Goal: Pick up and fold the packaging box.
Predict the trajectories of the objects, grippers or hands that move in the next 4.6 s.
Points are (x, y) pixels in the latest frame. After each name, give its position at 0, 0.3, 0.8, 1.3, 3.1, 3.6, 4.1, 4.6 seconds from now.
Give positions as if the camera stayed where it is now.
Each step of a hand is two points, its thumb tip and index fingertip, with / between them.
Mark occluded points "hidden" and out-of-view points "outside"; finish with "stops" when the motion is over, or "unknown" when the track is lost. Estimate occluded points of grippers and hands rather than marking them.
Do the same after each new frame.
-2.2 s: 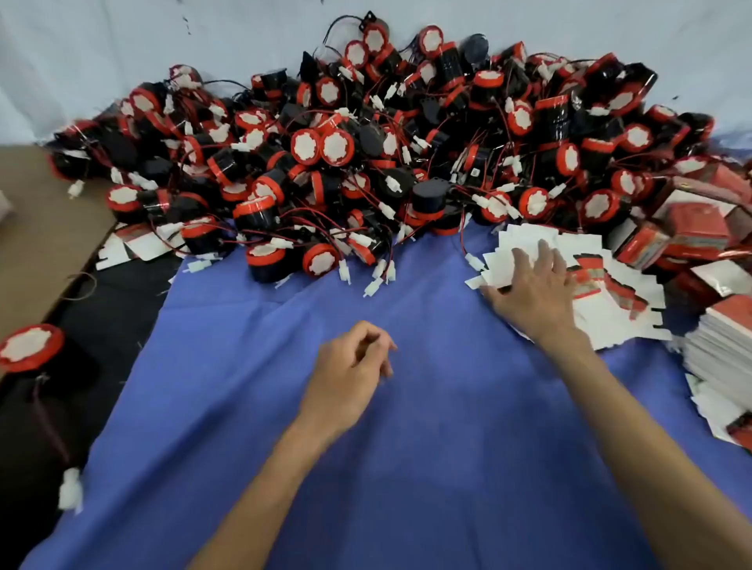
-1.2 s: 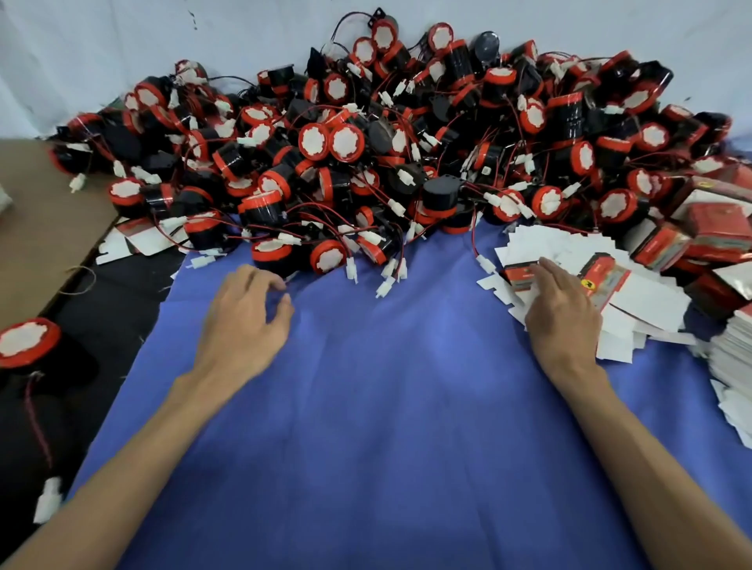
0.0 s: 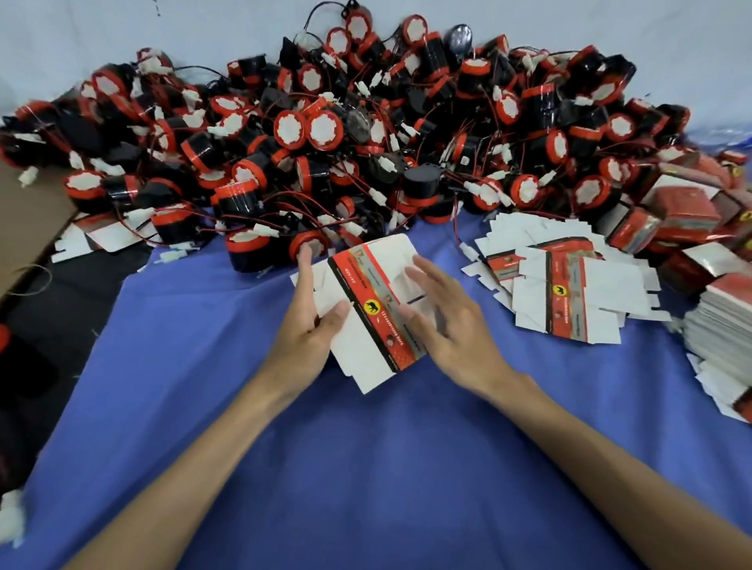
red and white packaging box: (370, 309) (377, 311) (374, 313) (383, 315) (406, 315) (401, 315) (397, 315) (391, 320)
stack of flat red and white boxes: (723, 329) (723, 329) (723, 329) (723, 329) hidden hidden (585, 318) (585, 318)
left hand: (352, 301)/(311, 243) (358, 324)/(325, 247) (358, 312)/(285, 244) (352, 320)/(302, 243) unknown
right hand: (401, 305)/(407, 266) (402, 303)/(397, 269) (402, 320)/(400, 284) (400, 324)/(423, 281) (415, 306)/(420, 283) unknown

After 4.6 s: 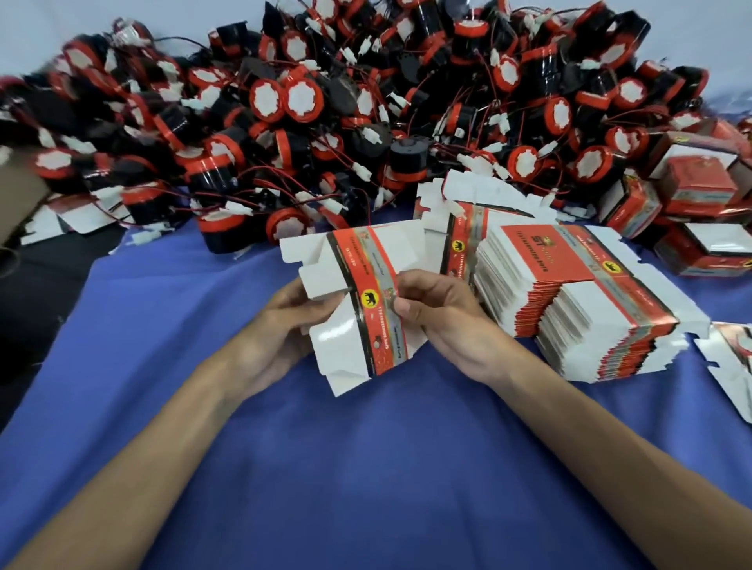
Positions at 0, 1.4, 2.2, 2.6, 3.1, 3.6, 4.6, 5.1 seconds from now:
red and white packaging box: (367, 301) (358, 266) (363, 311) (361, 315) (359, 318) (368, 317) (373, 316) (380, 315)
left hand: (352, 307)/(360, 277) (353, 293)/(333, 262) (330, 281)/(325, 266) (320, 301)/(341, 268) (301, 277)/(316, 292) (307, 321)/(337, 309) (344, 292)/(354, 279) unknown
right hand: (392, 306)/(383, 290) (402, 289)/(404, 234) (378, 319)/(385, 283) (378, 329)/(379, 300) (401, 308)/(378, 293) (387, 320)/(399, 323) (412, 320)/(390, 316) unknown

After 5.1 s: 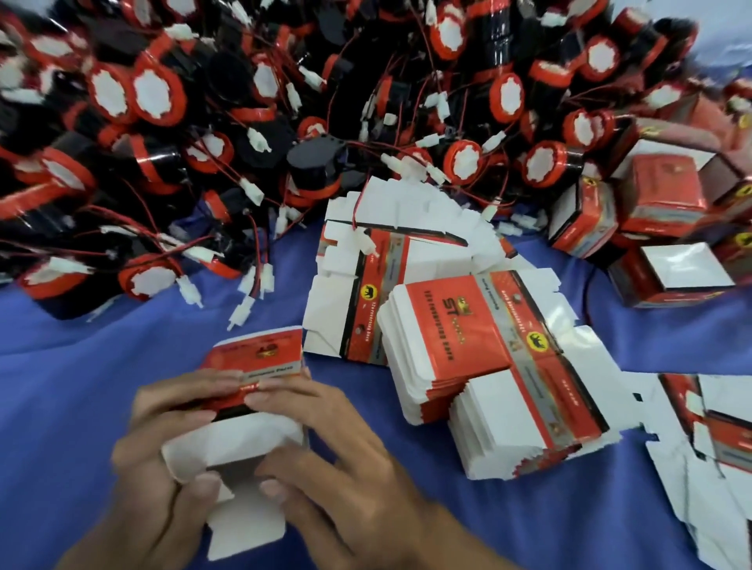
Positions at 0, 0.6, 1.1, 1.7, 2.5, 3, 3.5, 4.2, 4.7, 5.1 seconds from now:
red and white packaging box: (219, 456) (229, 455) (215, 474) (243, 451) (241, 463) (246, 471) (253, 470) (238, 479) (245, 490) (257, 481)

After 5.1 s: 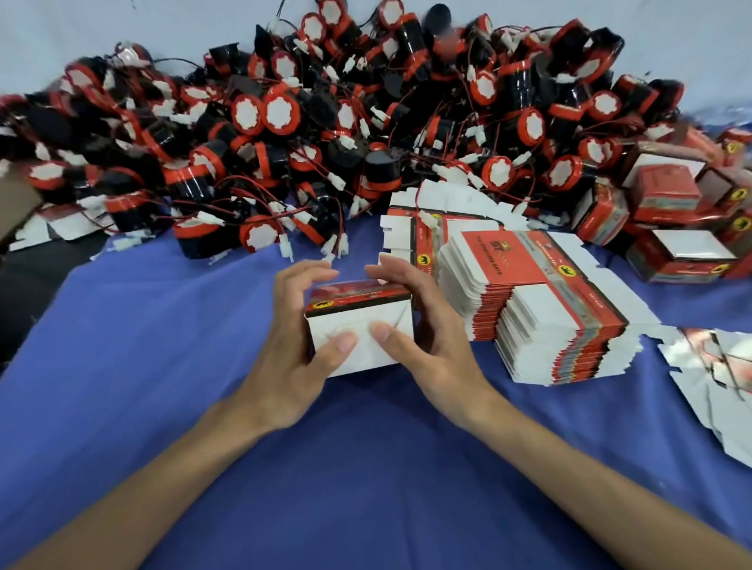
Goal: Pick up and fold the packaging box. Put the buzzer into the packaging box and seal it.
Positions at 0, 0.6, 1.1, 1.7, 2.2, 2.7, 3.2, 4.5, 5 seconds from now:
red and white packaging box: (360, 328) (354, 331) (362, 331) (354, 323) (365, 318) (352, 309) (363, 334) (269, 273) (287, 268)
red and black wired buzzer: (317, 223) (317, 223) (317, 223) (317, 223) (317, 223) (317, 223) (317, 223) (342, 170) (389, 308)
left hand: (359, 324)/(339, 273) (346, 316)/(343, 280) (365, 330)/(359, 277) (357, 307)/(343, 274) (332, 323)/(356, 274) (350, 338)/(325, 248) (355, 376)/(363, 271) (266, 281)/(229, 220) unknown
right hand: (371, 319)/(374, 262) (372, 323)/(378, 257) (364, 327)/(371, 266) (362, 334)/(368, 268) (352, 350)/(362, 279) (349, 363)/(382, 252) (343, 375)/(382, 245) (323, 174)/(352, 167) (368, 323)/(385, 288)

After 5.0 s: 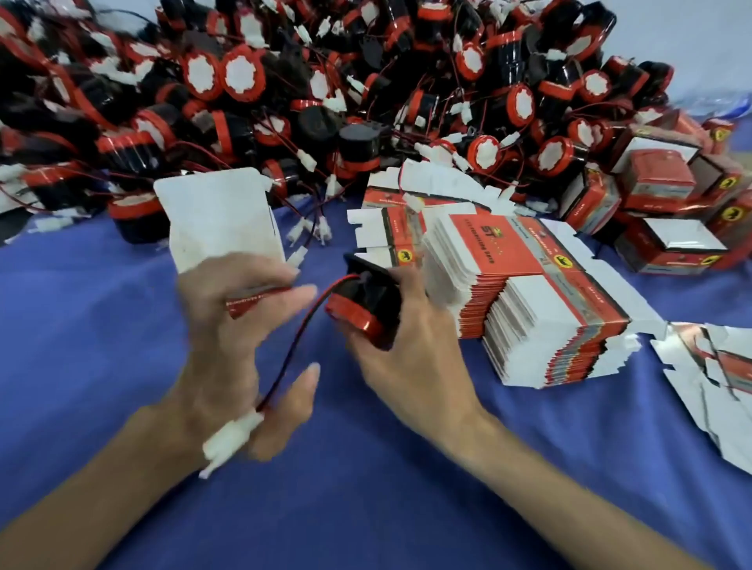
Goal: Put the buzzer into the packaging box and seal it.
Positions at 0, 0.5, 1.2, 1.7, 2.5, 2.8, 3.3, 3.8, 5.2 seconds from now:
red and black wired buzzer: (365, 303) (350, 288) (308, 291) (371, 303) (364, 298) (362, 305) (362, 301) (346, 346) (350, 355)
right hand: (342, 320)/(361, 280) (373, 284)/(350, 277) (348, 306)/(344, 265) (360, 294)/(368, 260) (351, 300)/(372, 248) (361, 295)/(373, 252) (372, 287)/(389, 230) (350, 301)/(344, 276) (310, 389)/(307, 307)

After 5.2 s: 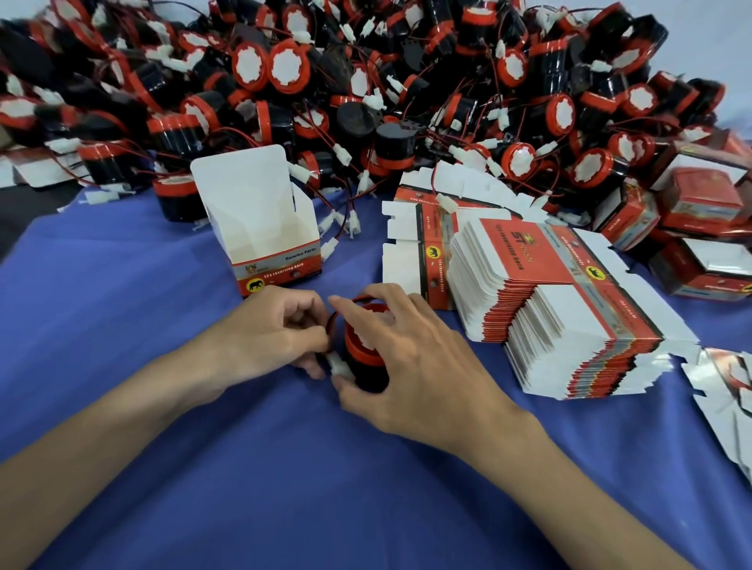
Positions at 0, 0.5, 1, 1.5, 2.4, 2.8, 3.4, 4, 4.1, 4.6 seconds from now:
red and white packaging box: (266, 235) (266, 235) (266, 235) (266, 235) (307, 279) (293, 262) (290, 253) stops
red and black wired buzzer: (369, 347) (367, 347) (367, 347) (364, 350) (279, 226) (290, 239) (289, 257) (284, 264) (287, 262) (286, 256)
left hand: (325, 340)/(330, 343) (341, 356)/(334, 340) (351, 361)/(332, 337) (357, 346)/(334, 318) (313, 298)/(267, 226) (301, 296)/(254, 246) (298, 288)/(271, 231) (293, 291)/(274, 238) (296, 294)/(275, 235) (305, 298)/(280, 231)
right hand: (330, 375)/(333, 294) (320, 400)/(331, 291) (325, 390)/(320, 304) (320, 388)/(319, 333) (238, 266)/(235, 213) (256, 270)/(260, 215) (302, 258)/(302, 256) (289, 285)/(293, 236) (287, 273)/(297, 251) (284, 264)/(275, 237)

